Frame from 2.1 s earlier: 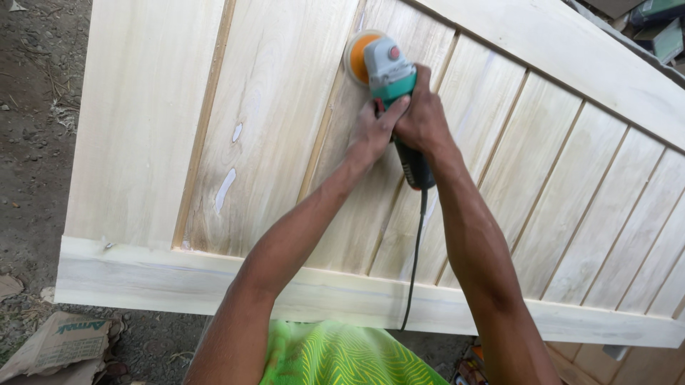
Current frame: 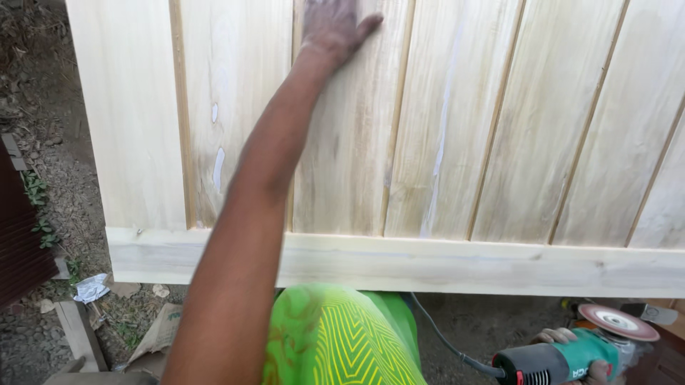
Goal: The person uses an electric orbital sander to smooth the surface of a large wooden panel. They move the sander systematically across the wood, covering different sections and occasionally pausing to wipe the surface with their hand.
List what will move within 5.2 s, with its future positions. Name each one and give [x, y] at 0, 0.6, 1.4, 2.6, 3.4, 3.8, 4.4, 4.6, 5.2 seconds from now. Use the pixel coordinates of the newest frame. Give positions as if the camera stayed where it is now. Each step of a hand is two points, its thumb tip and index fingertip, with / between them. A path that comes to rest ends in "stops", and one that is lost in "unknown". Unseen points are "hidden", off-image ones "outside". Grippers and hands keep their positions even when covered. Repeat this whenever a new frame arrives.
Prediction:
teal and grey electric sander with orange disc: [578, 353] [594, 299] [586, 266] [325, 263] [288, 251] [266, 246] [307, 251] [325, 252] [280, 236]
right hand: [599, 346]/[589, 323] [615, 306]/[597, 284] [607, 278]/[583, 252] [311, 277]/[335, 236] [282, 267]/[293, 225] [267, 262]/[272, 219] [303, 268]/[314, 227] [317, 269]/[331, 230] [281, 251]/[283, 206]

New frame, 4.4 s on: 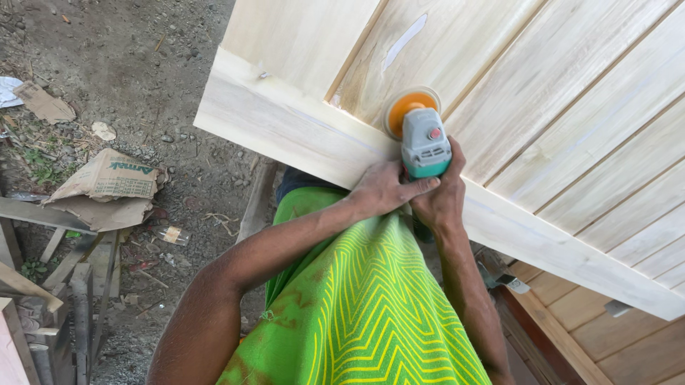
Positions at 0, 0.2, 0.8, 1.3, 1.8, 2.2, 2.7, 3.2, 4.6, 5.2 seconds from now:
teal and grey electric sander with orange disc: [426, 158] [442, 168] [413, 128] [426, 118] [480, 51] outside outside outside outside outside
left hand: [434, 186]/[416, 177] [445, 195]/[421, 188] [427, 151]/[415, 149] [443, 141]/[431, 133] [498, 73]/[473, 85] [545, 14]/[510, 39] outside outside outside outside
right hand: [405, 173]/[454, 139] [417, 180]/[467, 150] [400, 145]/[444, 98] [419, 142]/[458, 87] [460, 76]/[515, 13] [503, 20]/outside outside outside outside outside

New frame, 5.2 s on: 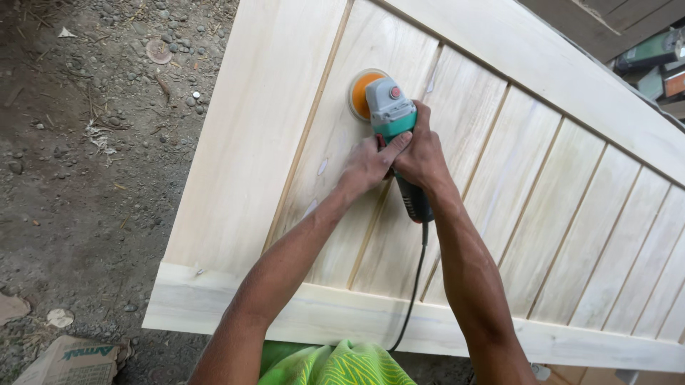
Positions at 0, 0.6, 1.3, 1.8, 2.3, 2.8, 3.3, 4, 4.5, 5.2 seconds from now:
teal and grey electric sander with orange disc: [395, 124] [391, 79] [410, 66] [419, 92] [403, 114] [437, 97] [437, 83] [419, 75] [420, 101] [359, 310]
left hand: [409, 136]/[395, 153] [403, 87]/[394, 115] [422, 75]/[407, 105] [436, 101]/[417, 123] [414, 128]/[403, 136] [449, 110]/[431, 127] [451, 94]/[432, 114] [435, 81]/[419, 104] [437, 111]/[422, 134] [368, 333]/[358, 311]
right hand: [389, 138]/[417, 98] [383, 97]/[408, 59] [396, 83]/[424, 51] [406, 105]/[437, 77] [391, 129]/[423, 97] [423, 115]/[453, 85] [423, 100]/[452, 71] [409, 91]/[436, 63] [409, 119]/[435, 91] [344, 329]/[371, 293]

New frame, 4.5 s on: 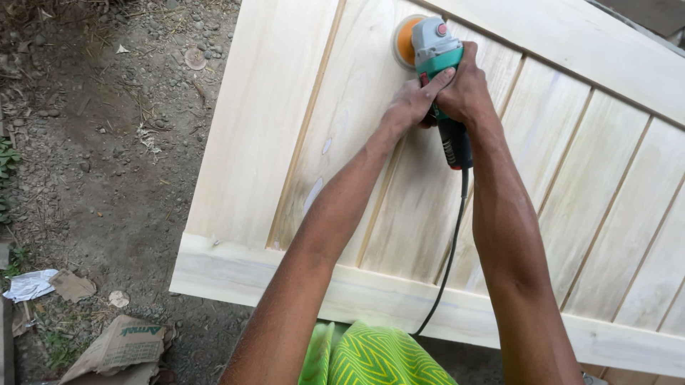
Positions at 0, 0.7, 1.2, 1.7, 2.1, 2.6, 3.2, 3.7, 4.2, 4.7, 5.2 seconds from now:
teal and grey electric sander with orange disc: [439, 62] [367, 278] [338, 344] [318, 337] [288, 327] [314, 321] [346, 264] [326, 289] [412, 185] [451, 84] [425, 106]
left hand: [454, 70]/[442, 100] [374, 300]/[369, 281] [342, 373]/[344, 337] [319, 371]/[326, 336] [290, 355]/[303, 327] [318, 349]/[326, 318] [354, 288]/[354, 277] [340, 307]/[347, 287] [422, 202]/[416, 214] [465, 90]/[449, 112] [440, 117]/[429, 137]
right hand: [428, 84]/[458, 51] [351, 295]/[378, 260] [329, 356]/[352, 322] [309, 354]/[331, 317] [289, 343]/[303, 302] [312, 338]/[332, 299] [335, 284]/[359, 249] [331, 312]/[341, 264] [398, 203]/[429, 165] [440, 101]/[467, 70] [411, 122]/[439, 92]

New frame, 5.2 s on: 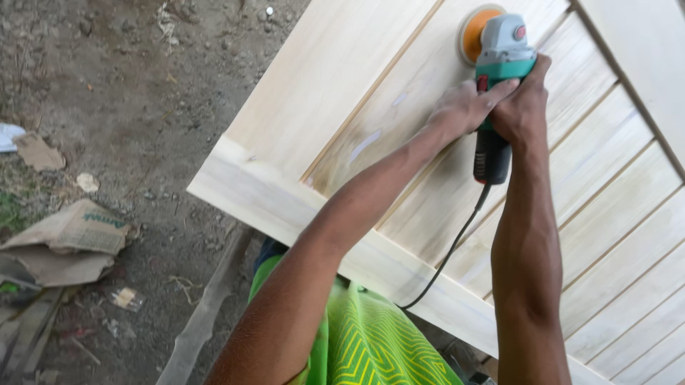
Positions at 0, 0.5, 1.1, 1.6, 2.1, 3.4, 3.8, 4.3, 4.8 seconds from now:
teal and grey electric sander with orange disc: [503, 70] [365, 190] [367, 183] [355, 199] [347, 199] [344, 212] [346, 209] [386, 151] [346, 182]
left hand: [519, 86]/[485, 108] [372, 210]/[364, 201] [371, 209]/[363, 209] [360, 220]/[357, 207] [352, 220]/[347, 212] [349, 232]/[344, 226] [352, 227]/[346, 222] [328, 233]/[321, 190] [302, 224]/[292, 167]
right hand: [480, 83]/[525, 58] [348, 204]/[384, 169] [346, 201]/[381, 169] [341, 213]/[371, 179] [332, 212]/[363, 179] [330, 224]/[362, 190] [330, 218]/[364, 186] [368, 167]/[407, 133] unknown

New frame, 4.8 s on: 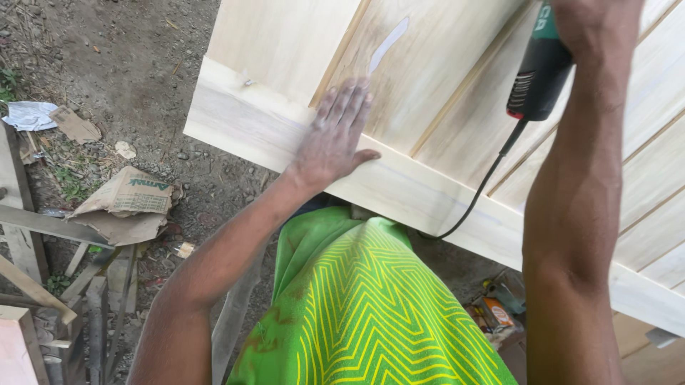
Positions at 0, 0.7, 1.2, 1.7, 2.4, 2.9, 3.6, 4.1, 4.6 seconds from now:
teal and grey electric sander with orange disc: [434, 99] [373, 158] [389, 127] [393, 115] [381, 135] [404, 114] [493, 47] [444, 96] [403, 138]
left hand: [382, 156]/[366, 92] [381, 183]/[376, 170] [390, 161]/[377, 155] [396, 143]/[382, 143] [389, 159]/[377, 149] [407, 144]/[387, 141] [377, 172]/[378, 118] [392, 190]/[411, 149] [301, 98]/[259, 36]

